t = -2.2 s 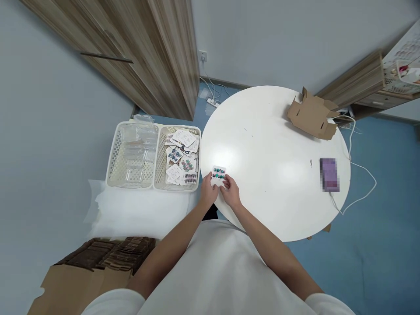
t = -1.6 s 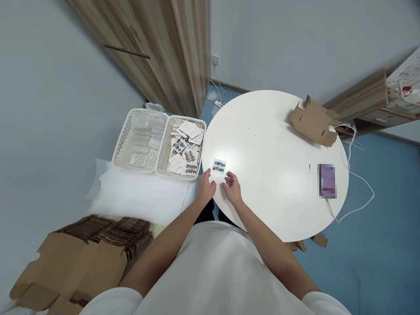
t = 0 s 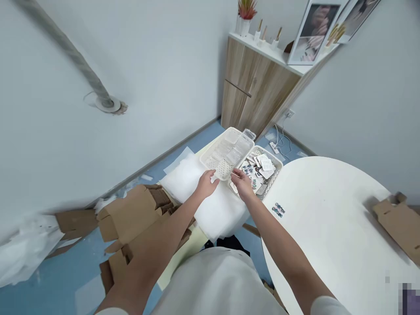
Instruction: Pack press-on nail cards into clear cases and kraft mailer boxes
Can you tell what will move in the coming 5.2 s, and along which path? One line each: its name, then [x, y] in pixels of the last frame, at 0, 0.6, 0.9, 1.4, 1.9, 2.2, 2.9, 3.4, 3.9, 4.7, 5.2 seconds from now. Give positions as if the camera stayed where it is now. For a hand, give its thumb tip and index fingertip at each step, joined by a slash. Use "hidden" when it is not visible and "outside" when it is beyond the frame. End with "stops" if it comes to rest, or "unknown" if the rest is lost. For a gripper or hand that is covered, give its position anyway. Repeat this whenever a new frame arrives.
clear hinged plastic case: hidden [220, 152] [221, 156] [229, 202] [287, 284] outside outside outside outside outside outside
left hand: [217, 180]/[216, 170] [219, 159]/[216, 147] [218, 157]/[216, 152] [223, 202]/[217, 195] [281, 280]/[274, 266] outside/[333, 313] outside/[342, 290] outside/[358, 308] outside outside outside
right hand: [232, 176]/[233, 170] [221, 155]/[224, 152] [223, 157]/[226, 155] [237, 213]/[241, 206] [301, 304]/[300, 293] outside outside outside outside outside outside

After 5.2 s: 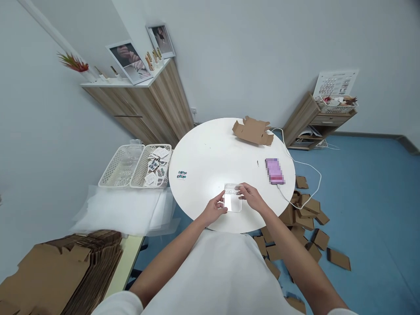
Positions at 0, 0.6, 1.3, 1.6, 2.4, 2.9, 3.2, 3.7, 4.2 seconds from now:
white card of teal press-on nails: [182, 175] [182, 175] [182, 175] [182, 175] [182, 175] [183, 177] [183, 177] [197, 184] [229, 196]
clear hinged plastic case: [232, 199] [230, 195] [228, 197] [228, 191] stops
left hand: [228, 209]/[226, 191] [226, 208]/[222, 196] [222, 210]/[220, 200] [223, 207]/[223, 197] [175, 183]/[177, 172] [178, 181]/[180, 171] [178, 184]/[180, 171] [193, 191]/[194, 177] [225, 204]/[225, 190]
right hand: [240, 189]/[236, 189] [238, 198]/[239, 190] [234, 210]/[235, 201] [232, 205]/[234, 196] [193, 186]/[195, 176] [186, 182]/[188, 172] [185, 182]/[187, 172] [199, 191]/[203, 177] [231, 204]/[232, 191]

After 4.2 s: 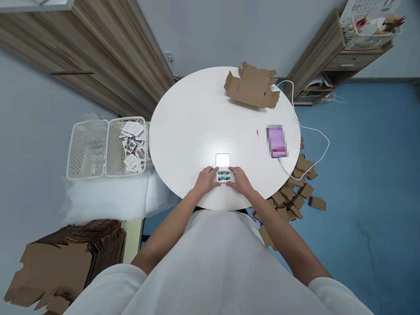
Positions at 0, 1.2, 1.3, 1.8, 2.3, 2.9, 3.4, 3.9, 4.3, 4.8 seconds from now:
white card of teal press-on nails: [224, 176] [217, 182] [213, 182] [204, 190] [209, 188] [215, 185] [183, 169] [163, 154] [163, 150] [163, 149]
clear hinged plastic case: [223, 168] [217, 176] [214, 175] [205, 180] [209, 187] [215, 185] [183, 168] [163, 153] [163, 150] [163, 149]
left hand: [220, 185]/[219, 169] [210, 183]/[210, 176] [206, 184]/[206, 178] [193, 192]/[195, 183] [197, 188]/[200, 183] [209, 192]/[208, 187] [177, 176]/[175, 169] [161, 160]/[157, 154] [162, 159]/[155, 151] [161, 167]/[152, 158]
right hand: [226, 184]/[227, 169] [224, 184]/[225, 174] [221, 184]/[223, 175] [212, 179]/[213, 173] [219, 184]/[218, 178] [224, 189]/[226, 184] [187, 173]/[192, 167] [166, 159]/[169, 151] [165, 159]/[170, 148] [169, 164]/[173, 153]

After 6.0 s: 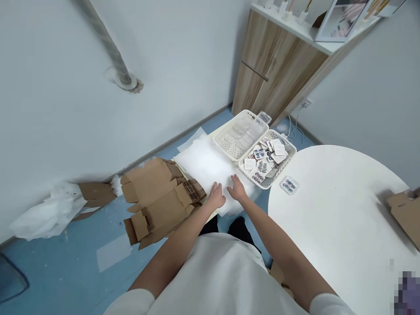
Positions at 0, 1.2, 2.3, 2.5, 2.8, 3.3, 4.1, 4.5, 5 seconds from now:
white card of teal press-on nails: [289, 186] [289, 186] [289, 186] [289, 186] [289, 186] [289, 186] [305, 216] [327, 255] [318, 269]
clear hinged plastic case: [289, 186] [289, 186] [289, 186] [289, 186] [289, 186] [289, 186] [305, 216] [327, 254] [319, 268]
white foam wrap sheet: [217, 178] [229, 180] [318, 245] stops
left hand: [224, 199]/[221, 186] [232, 195]/[231, 191] [303, 253]/[298, 237] [305, 264]/[309, 250] [301, 265]/[305, 252] [296, 222]/[295, 206] [296, 225]/[301, 214] [319, 266]/[324, 255] [313, 280]/[317, 272]
right hand: [229, 189]/[231, 177] [248, 187]/[247, 188] [332, 291]/[341, 280] [320, 288]/[326, 276] [325, 287]/[328, 276] [321, 257]/[325, 247] [309, 233]/[313, 223] [336, 277]/[335, 265] [329, 293]/[325, 278]

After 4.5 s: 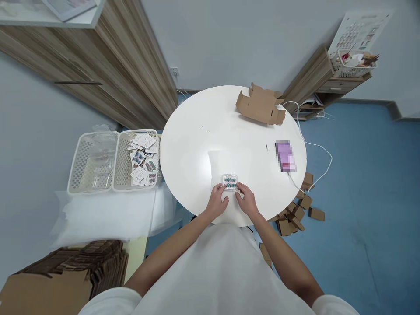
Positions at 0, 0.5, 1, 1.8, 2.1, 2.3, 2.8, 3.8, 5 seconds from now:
white card of teal press-on nails: [230, 183] [233, 196] [232, 196] hidden hidden hidden hidden hidden hidden
clear hinged plastic case: [230, 182] [233, 196] [232, 196] [234, 207] hidden hidden hidden hidden hidden
white foam wrap sheet: [228, 175] [228, 175] [228, 175] [230, 189] [229, 186] [227, 186] [227, 184] [228, 189] [228, 192]
left hand: [226, 198]/[226, 186] [230, 210]/[231, 201] [232, 215]/[232, 198] [229, 214]/[231, 207] [225, 198]/[227, 198] [222, 193]/[223, 194] [223, 196]/[228, 194] [219, 192]/[219, 186] [227, 215]/[231, 199]
right hand: [238, 193]/[235, 185] [244, 205]/[238, 198] [238, 205]/[235, 198] [243, 212]/[238, 206] [241, 196]/[237, 194] [239, 191]/[235, 190] [236, 198]/[232, 195] [239, 195]/[236, 190] [243, 193]/[243, 190]

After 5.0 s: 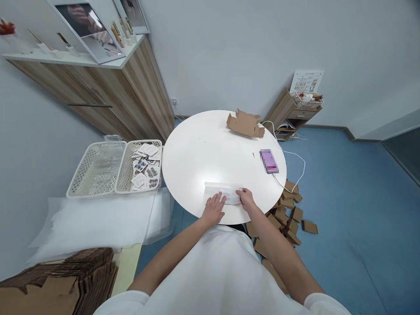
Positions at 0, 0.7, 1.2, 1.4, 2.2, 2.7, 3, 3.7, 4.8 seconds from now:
left hand: [223, 213]/[226, 198] [208, 198]/[198, 195] [218, 203]/[219, 204] [222, 210]/[223, 204] [217, 210]/[222, 196] [215, 212]/[224, 200] [216, 213]/[224, 200] [216, 194]/[212, 186] [219, 207]/[214, 193]
right hand: [236, 191]/[236, 189] [225, 197]/[224, 190] [223, 201]/[221, 193] [224, 200]/[221, 194] [222, 213]/[220, 199] [221, 212]/[218, 205] [222, 214]/[218, 202] [225, 193]/[226, 186] [226, 207]/[229, 194]

